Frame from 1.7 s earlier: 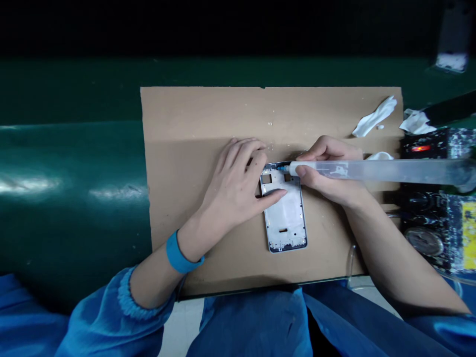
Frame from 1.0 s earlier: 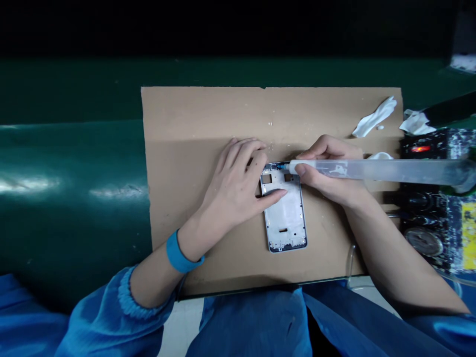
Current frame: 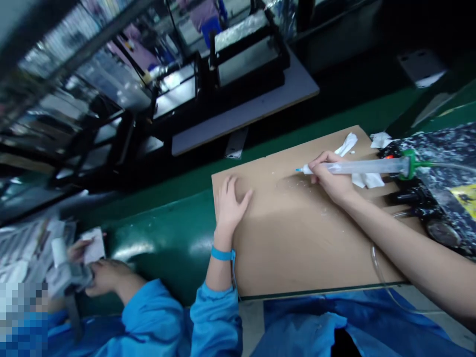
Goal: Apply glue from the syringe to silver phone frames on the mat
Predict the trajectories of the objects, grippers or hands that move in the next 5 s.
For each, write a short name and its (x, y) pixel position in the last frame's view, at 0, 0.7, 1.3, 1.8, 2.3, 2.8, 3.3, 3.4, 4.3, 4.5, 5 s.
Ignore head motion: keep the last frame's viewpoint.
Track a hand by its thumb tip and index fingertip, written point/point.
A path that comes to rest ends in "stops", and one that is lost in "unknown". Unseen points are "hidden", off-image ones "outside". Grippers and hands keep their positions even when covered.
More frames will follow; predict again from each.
clear glue syringe with green cap: (357, 168) (421, 209) (391, 214) (451, 232) (356, 201) (321, 175) (323, 175) (323, 177) (330, 169) stops
crumpled white tissue: (368, 179) (368, 179) (368, 179) (378, 167) (283, 195) (273, 195) (273, 196) (272, 199) (272, 195) (273, 197) (273, 200)
left hand: (251, 187)/(238, 176) (242, 192)/(240, 184) (323, 204)/(323, 207) (368, 160)/(365, 167) (284, 188)/(283, 191) (269, 190)/(272, 187) (267, 185)/(272, 188) (266, 186)/(271, 190) (267, 186)/(266, 188) (271, 186)/(270, 189) (279, 190)/(272, 194)
right hand: (307, 164)/(314, 168) (378, 175)/(382, 163) (379, 186)/(378, 185) (412, 184)/(412, 181) (301, 192)/(305, 189) (286, 184)/(292, 185) (287, 182)/(294, 185) (288, 183)/(295, 185) (293, 172)/(301, 180) stops

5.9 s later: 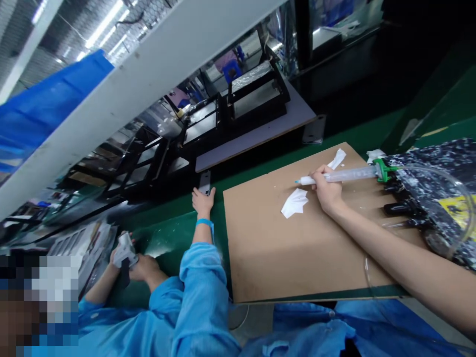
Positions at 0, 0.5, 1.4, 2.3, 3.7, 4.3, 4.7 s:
clear glue syringe with green cap: (344, 176) (343, 179) (328, 192) (334, 193) (330, 196) stops
silver phone frame: (205, 183) (230, 197) (277, 221) (277, 220) (290, 227) (298, 233) (300, 234)
left hand: (214, 187)/(202, 185) (234, 208)/(218, 199) (293, 236)/(268, 213) (278, 204)/(272, 210) (288, 214)/(281, 206) (295, 216)/(282, 214) (294, 216)/(283, 214)
right hand: (310, 172)/(316, 181) (309, 179)/(312, 183) (290, 186)/(293, 189) (290, 194)/(301, 193) (286, 200)/(297, 200) (291, 211)/(297, 210) (291, 209)/(298, 209)

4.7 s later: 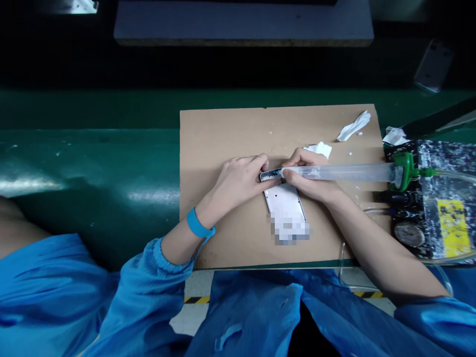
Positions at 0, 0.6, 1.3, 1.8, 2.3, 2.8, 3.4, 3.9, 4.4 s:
clear glue syringe with green cap: (344, 173) (346, 173) (348, 172) (351, 170) (353, 167) stops
left hand: (277, 180)/(264, 174) (259, 173)/(254, 154) (268, 175)/(261, 167) (267, 181)/(261, 176) stops

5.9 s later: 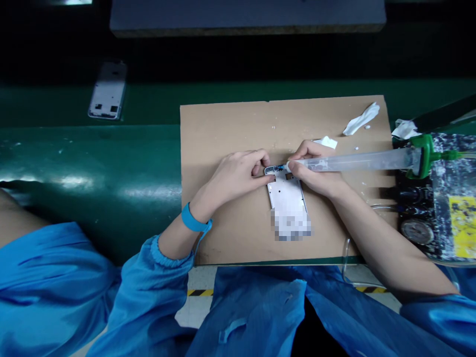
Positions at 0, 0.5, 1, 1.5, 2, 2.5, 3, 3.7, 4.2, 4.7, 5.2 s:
clear glue syringe with green cap: (357, 162) (358, 161) (359, 160) (361, 159) (381, 153) (382, 157) (386, 157) (371, 157) (346, 166) (346, 167) (350, 165)
silver phone frame: (288, 202) (288, 202) (288, 202) (289, 202) (293, 199) (261, 52) stops
silver phone frame: (108, 89) (108, 89) (108, 89) (108, 89) (108, 89) (155, 80) (261, 170) (291, 196) (283, 200) (284, 202) (280, 200)
left hand: (271, 178)/(264, 172) (270, 178)/(264, 172) (270, 177)/(264, 172) (271, 177)/(264, 172) (270, 168)/(262, 161) (165, 96)/(132, 75) (225, 180)/(245, 148) (280, 188)/(276, 148) (281, 188)/(279, 149) (281, 189)/(278, 150) (281, 189)/(278, 153)
right hand: (285, 165)/(293, 168) (285, 165)/(294, 168) (287, 167)/(296, 169) (290, 167)/(298, 170) (314, 147)/(320, 155) (321, 141)/(325, 148) (327, 138)/(328, 145) (294, 155)/(302, 162) (278, 168)/(286, 168) stops

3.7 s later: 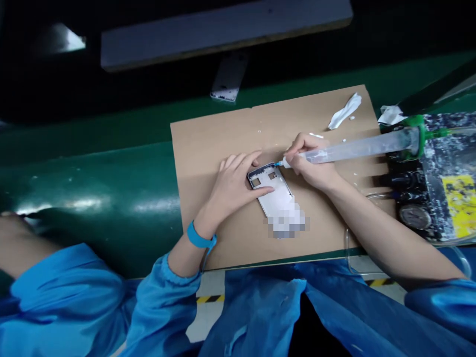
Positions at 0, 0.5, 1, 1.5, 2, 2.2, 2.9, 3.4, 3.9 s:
clear glue syringe with green cap: (352, 150) (330, 162) (330, 162) (333, 160) (333, 161) (333, 161) (340, 158) stops
silver phone frame: (275, 198) (265, 203) (266, 205) (261, 204) (263, 203) (263, 200) (258, 196) stops
right hand: (279, 157)/(290, 162) (267, 171)/(276, 170) (267, 171)/(275, 170) (267, 170)/(277, 169) (266, 169)/(278, 168) (267, 169)/(279, 168) (270, 168)/(280, 167) (269, 168)/(282, 167) (268, 170)/(284, 168)

